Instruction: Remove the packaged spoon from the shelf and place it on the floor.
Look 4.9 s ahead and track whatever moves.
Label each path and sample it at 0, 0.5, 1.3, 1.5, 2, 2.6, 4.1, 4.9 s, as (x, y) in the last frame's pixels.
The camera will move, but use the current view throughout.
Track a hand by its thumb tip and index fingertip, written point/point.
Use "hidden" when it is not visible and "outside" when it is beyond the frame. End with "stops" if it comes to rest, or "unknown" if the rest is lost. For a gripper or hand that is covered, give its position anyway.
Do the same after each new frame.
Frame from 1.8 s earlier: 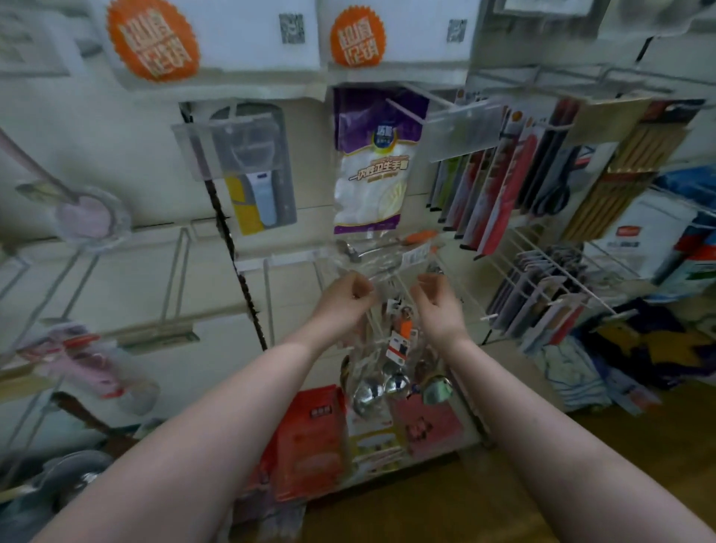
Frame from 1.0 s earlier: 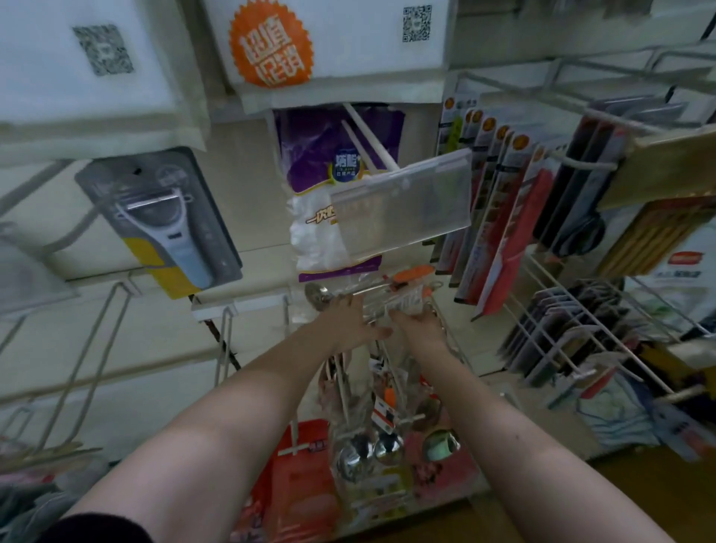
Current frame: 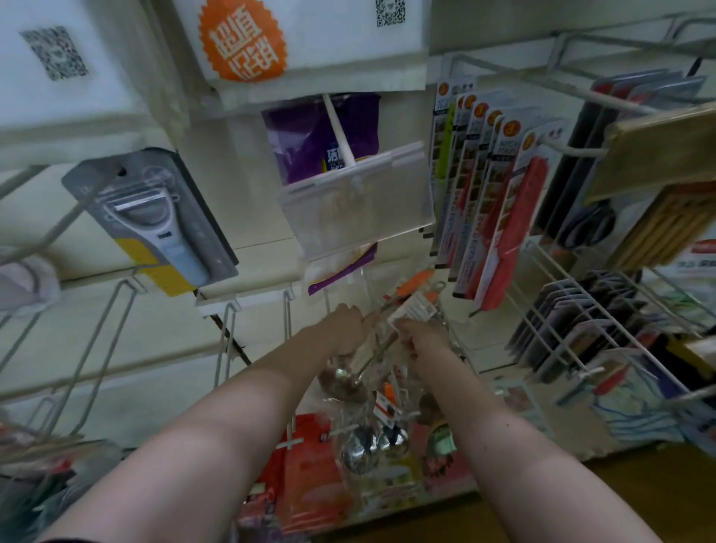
wrapped orange-handled ladle: (375, 313) (385, 331) (309, 400) (294, 398) (305, 475) outside hidden hidden
wrapped orange-handled ladle with white label: (386, 341) (396, 364) (344, 422) (338, 427) (369, 477) outside hidden hidden
left hand: (357, 313)/(347, 304) (372, 359)/(365, 339) (293, 455)/(294, 453) (278, 470)/(291, 444) outside/(309, 443) outside unknown
right hand: (392, 318)/(398, 328) (404, 338)/(413, 327) (346, 391)/(369, 376) (327, 385)/(356, 382) (342, 444)/(353, 411) outside unknown

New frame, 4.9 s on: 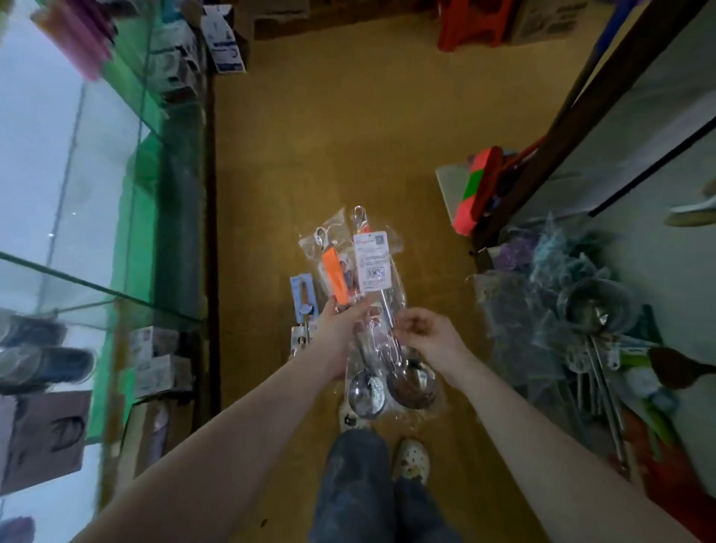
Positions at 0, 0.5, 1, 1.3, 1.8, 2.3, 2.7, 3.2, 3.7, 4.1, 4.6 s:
wrapped orange-handled ladle: (349, 325) (325, 304) (351, 317) (349, 323) (354, 325) (355, 323) (356, 314) (356, 314) (356, 314) hidden hidden
wrapped orange-handled ladle with white label: (386, 311) (376, 308) (377, 315) (370, 315) (372, 318) (371, 316) (370, 308) (370, 308) (370, 308) hidden hidden
left hand: (375, 296)/(364, 297) (337, 319)/(324, 295) (351, 319)/(342, 306) (349, 322)/(339, 307) (351, 323)/(345, 314) (354, 326)/(343, 311) (361, 319)/(341, 307) (365, 322)/(355, 309) (495, 288)/(492, 270) (687, 340)/(703, 340) outside
right hand: (391, 333)/(389, 319) (378, 321)/(379, 314) (378, 320)/(378, 318) (370, 318)/(372, 316) (373, 319)/(375, 321) (375, 321)/(379, 315) (372, 330)/(366, 313) (391, 329)/(392, 310) (524, 305)/(532, 272) outside outside

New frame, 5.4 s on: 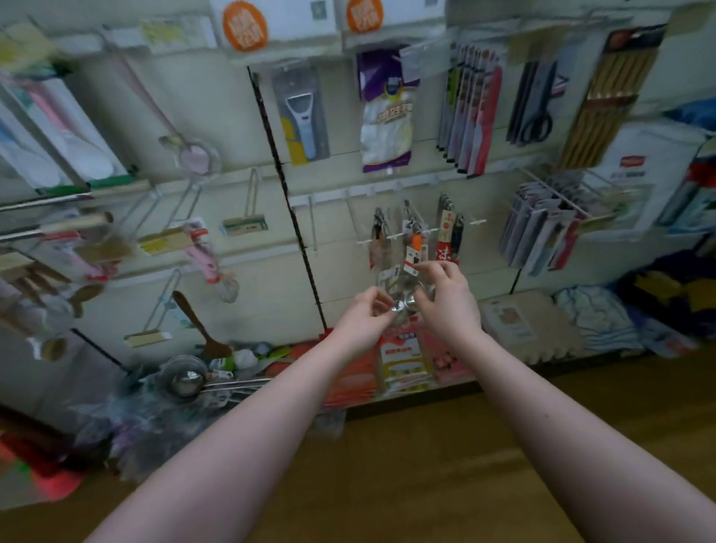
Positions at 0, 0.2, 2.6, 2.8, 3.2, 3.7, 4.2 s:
wrapped steel ladle with green-striped card: (383, 266) (383, 266) hidden hidden hidden (408, 272) (400, 287)
orange-handled ladle with red-striped tag: (413, 260) (413, 260) hidden hidden hidden (420, 278) (419, 277)
left hand: (395, 308)/(395, 305) (411, 301)/(411, 296) unknown
right hand: (417, 286)/(415, 265) (431, 288)/(431, 271) unknown

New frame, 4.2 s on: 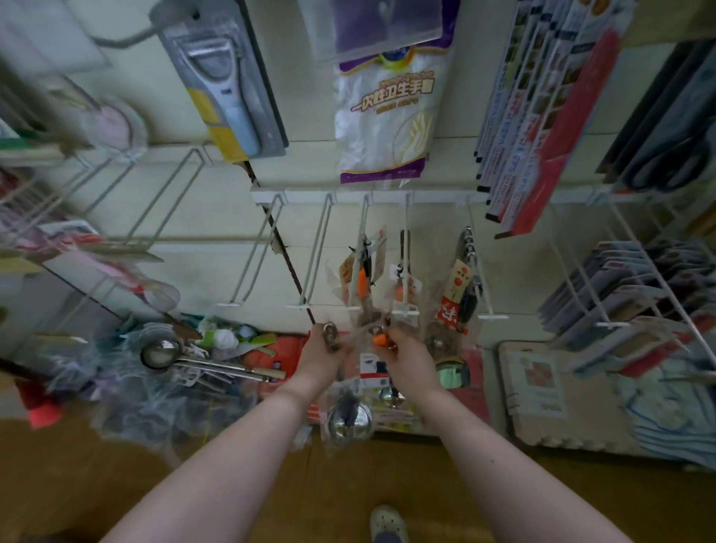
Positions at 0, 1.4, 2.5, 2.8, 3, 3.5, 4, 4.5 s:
wrapped steel ladle with green-striped card: (341, 383) outside outside outside outside outside outside outside
orange-handled ladle with red-striped tag: (385, 360) outside outside outside outside outside outside outside
left hand: (354, 342)/(336, 334) outside outside outside outside outside outside outside
right hand: (376, 341)/(375, 341) outside outside outside outside outside outside outside

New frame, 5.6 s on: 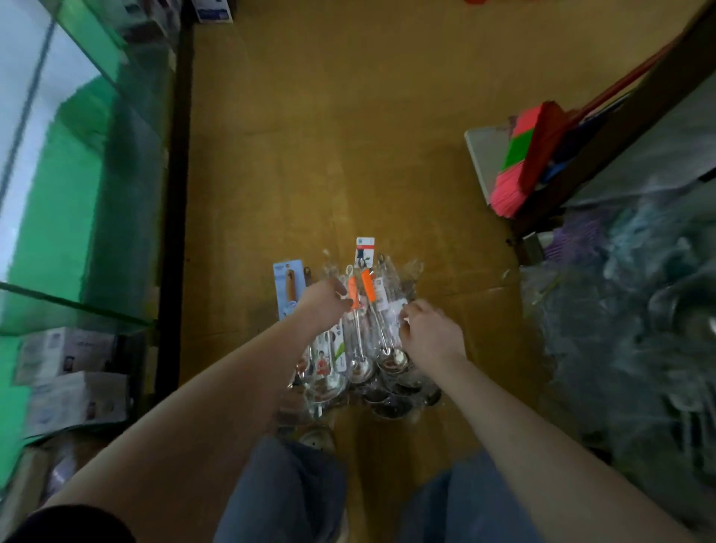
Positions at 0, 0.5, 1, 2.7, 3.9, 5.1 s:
left hand: (350, 298)/(344, 294) (689, 120)/(691, 133) unknown
right hand: (401, 316)/(399, 304) outside unknown

